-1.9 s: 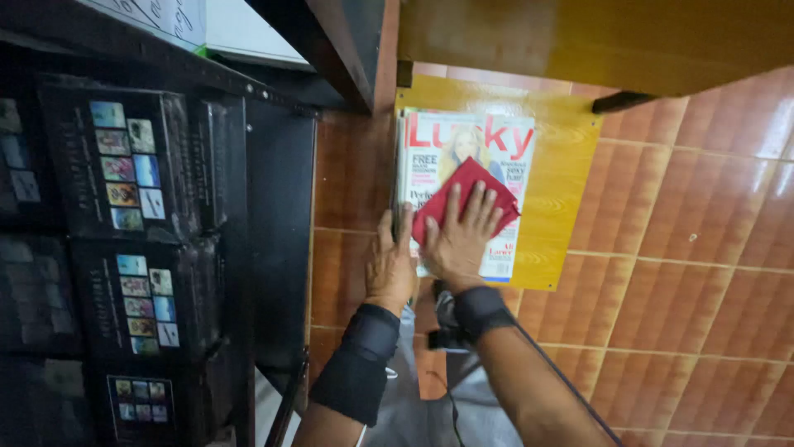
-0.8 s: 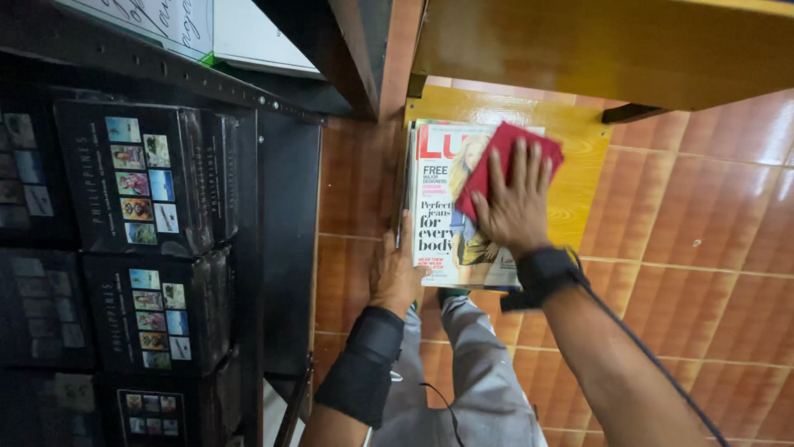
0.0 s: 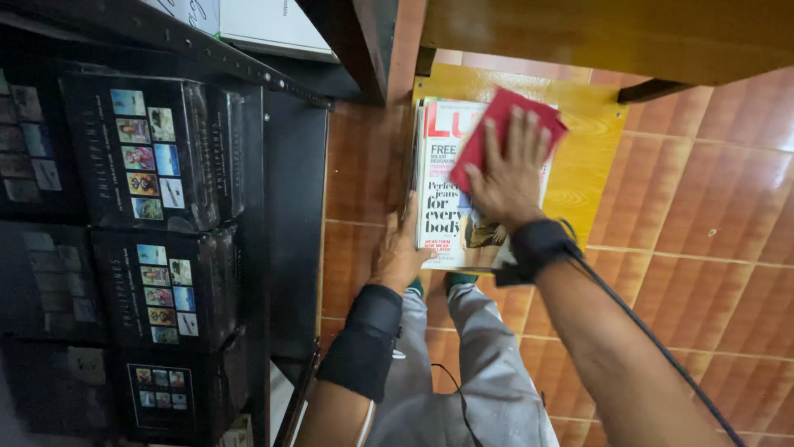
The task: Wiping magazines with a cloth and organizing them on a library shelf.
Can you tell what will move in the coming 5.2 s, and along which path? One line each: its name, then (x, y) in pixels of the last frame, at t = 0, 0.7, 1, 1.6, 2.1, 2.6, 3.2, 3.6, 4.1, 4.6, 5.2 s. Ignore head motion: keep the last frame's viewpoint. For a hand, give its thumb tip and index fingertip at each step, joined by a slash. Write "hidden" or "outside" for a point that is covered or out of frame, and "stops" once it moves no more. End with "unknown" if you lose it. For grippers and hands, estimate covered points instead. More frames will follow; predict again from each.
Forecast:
red cloth: (509, 140) (525, 215) (527, 225) (527, 240) (541, 258) (549, 257) (537, 235) (485, 219) (496, 205) (471, 125) (500, 228)
Lucky magazine with denim jacket cover: (479, 185) (519, 200) (521, 196) (568, 194) (584, 187) (589, 232) (480, 189) (475, 183) (458, 183) (459, 186) (483, 200)
left hand: (433, 256)/(410, 191) (427, 241)/(407, 190) (443, 242)/(399, 191) (547, 206)/(504, 176) (528, 193)/(513, 176) (458, 229)/(466, 221) (404, 200)/(405, 190) (416, 203)/(408, 186) (412, 203)/(407, 178) (411, 205)/(407, 180) (415, 202)/(415, 183)
right hand: (467, 168)/(492, 119) (514, 224)/(556, 193) (530, 220)/(542, 200) (526, 245)/(537, 222) (553, 252)/(549, 233) (567, 247)/(558, 237) (545, 249)/(551, 222) (480, 233)/(499, 202) (476, 232)/(490, 200) (431, 163)/(446, 117) (466, 259)/(472, 226)

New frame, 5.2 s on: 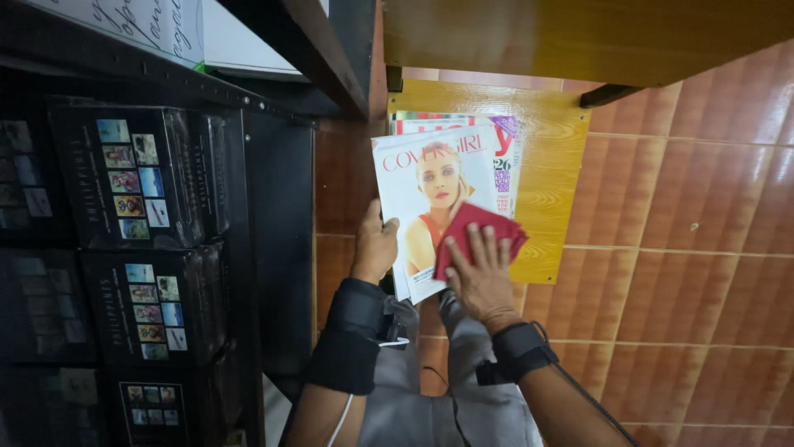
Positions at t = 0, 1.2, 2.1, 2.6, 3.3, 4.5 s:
red cloth: (479, 238) (463, 266) (462, 337) stops
Lucky magazine with denim jacket cover: (437, 209) (336, 354) outside (666, 366) (566, 303) outside
left hand: (394, 219)/(393, 201) (318, 356)/(315, 334) outside/(651, 397) (590, 333)/(602, 296) (465, 328)/(458, 284) outside/(545, 417)
right hand: (448, 270)/(451, 238) (458, 288)/(478, 248) outside outside/(745, 410) (661, 321)/(658, 296) outside

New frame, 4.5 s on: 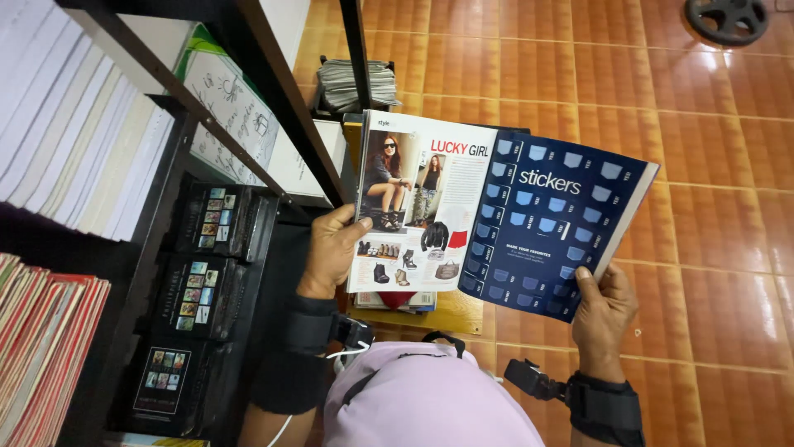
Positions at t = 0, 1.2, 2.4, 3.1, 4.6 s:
Lucky magazine with denim jacket cover: (490, 214) (429, 265) (378, 286) outside hidden
left hand: (369, 222)/(377, 209) (411, 262)/(409, 241) (351, 331)/(357, 314) outside outside
right hand: (581, 269)/(589, 254) (453, 271)/(456, 257) (429, 280)/(416, 263) (330, 435)/(313, 423) outside

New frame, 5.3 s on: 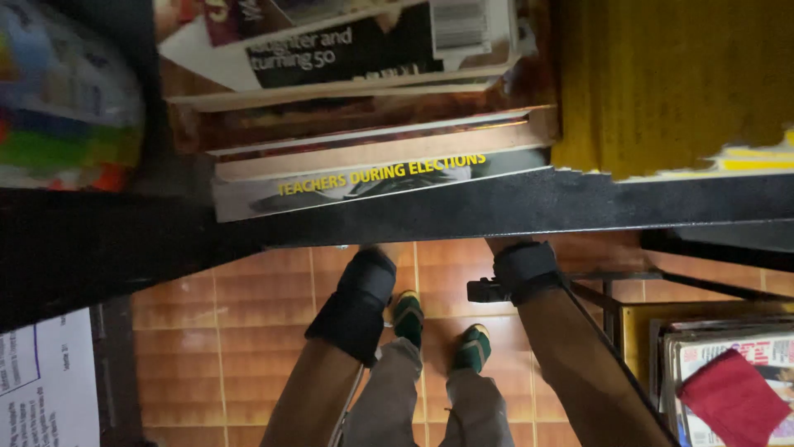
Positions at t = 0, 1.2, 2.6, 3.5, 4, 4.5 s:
red cloth: (734, 400) (734, 400) (765, 326) outside (793, 348) (764, 308)
left hand: (385, 218)/(379, 201) (445, 280)/(426, 271) (779, 281)/outside (752, 284)/outside (758, 284)/outside (783, 286)/outside
right hand: (473, 218)/(481, 201) (548, 319)/(564, 297) outside outside outside (770, 289)/outside

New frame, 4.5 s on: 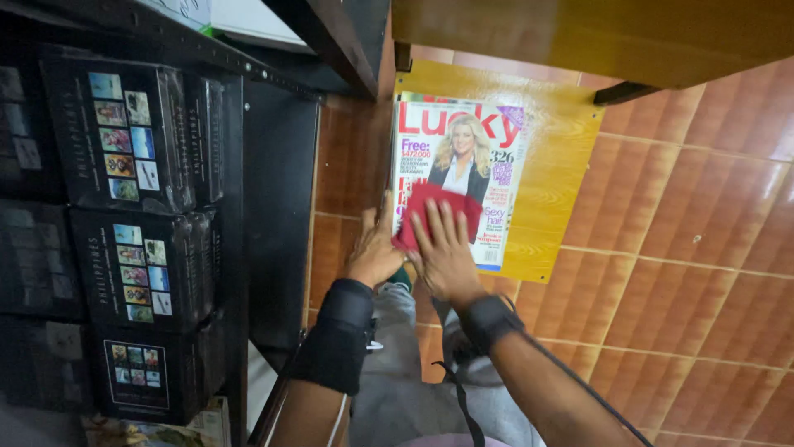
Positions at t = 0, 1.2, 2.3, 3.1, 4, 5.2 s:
red cloth: (438, 214) (497, 221) (489, 215) (490, 217) (497, 217) (560, 266)
Lucky magazine with black blazer cover: (457, 184) (459, 186) (453, 185) (451, 189) (473, 191) (516, 224)
left hand: (405, 244)/(386, 188) (433, 204)/(399, 181) (419, 163)/(388, 119) (428, 141)/(399, 101) (464, 192)/(448, 143) (514, 256)/(490, 217)
right hand: (407, 249)/(417, 210) (490, 229)/(501, 211) (485, 229)/(497, 208) (484, 228)/(497, 209) (490, 227)/(501, 209) (546, 260)/(555, 249)

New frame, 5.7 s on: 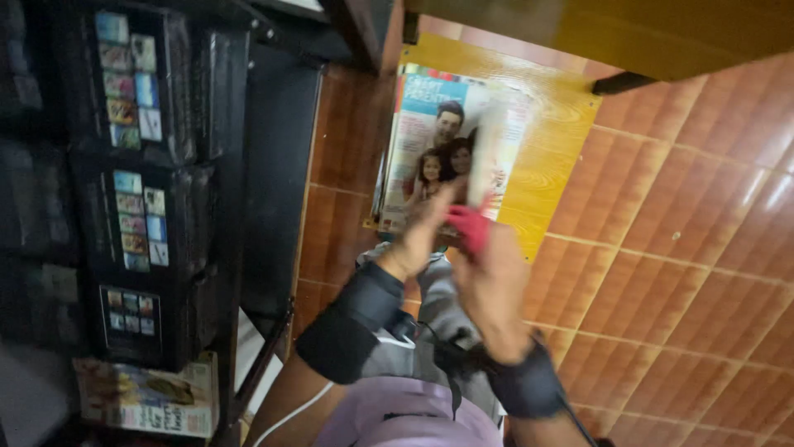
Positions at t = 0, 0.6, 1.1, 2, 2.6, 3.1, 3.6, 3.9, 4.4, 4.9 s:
red cloth: (468, 228) (472, 215) (446, 167) (429, 215) (399, 158) (481, 223) (507, 243) (482, 215) (462, 211) (462, 211)
Lucky magazine with black blazer cover: (484, 168) (424, 172) (429, 169) (419, 169) (419, 171) (408, 183) (324, 224) (306, 263) (302, 352) (344, 364)
left hand: (441, 203)/(469, 178) (383, 183)/(389, 172) (384, 179)/(389, 156) (373, 165)/(377, 158) (354, 156)/(381, 154) (376, 184)/(376, 164) (301, 230)/(307, 225) (285, 268)/(289, 263) (289, 352)/(292, 337) (318, 422)/(320, 393)
right hand: (465, 248)/(459, 217) (468, 234)/(478, 211) (430, 197)/(453, 168) (405, 230)/(418, 193) (372, 179)/(386, 136) (477, 245)/(480, 216) (518, 265)/(525, 238) (495, 251)/(498, 220) (387, 297)/(402, 244) (428, 290)/(394, 284)

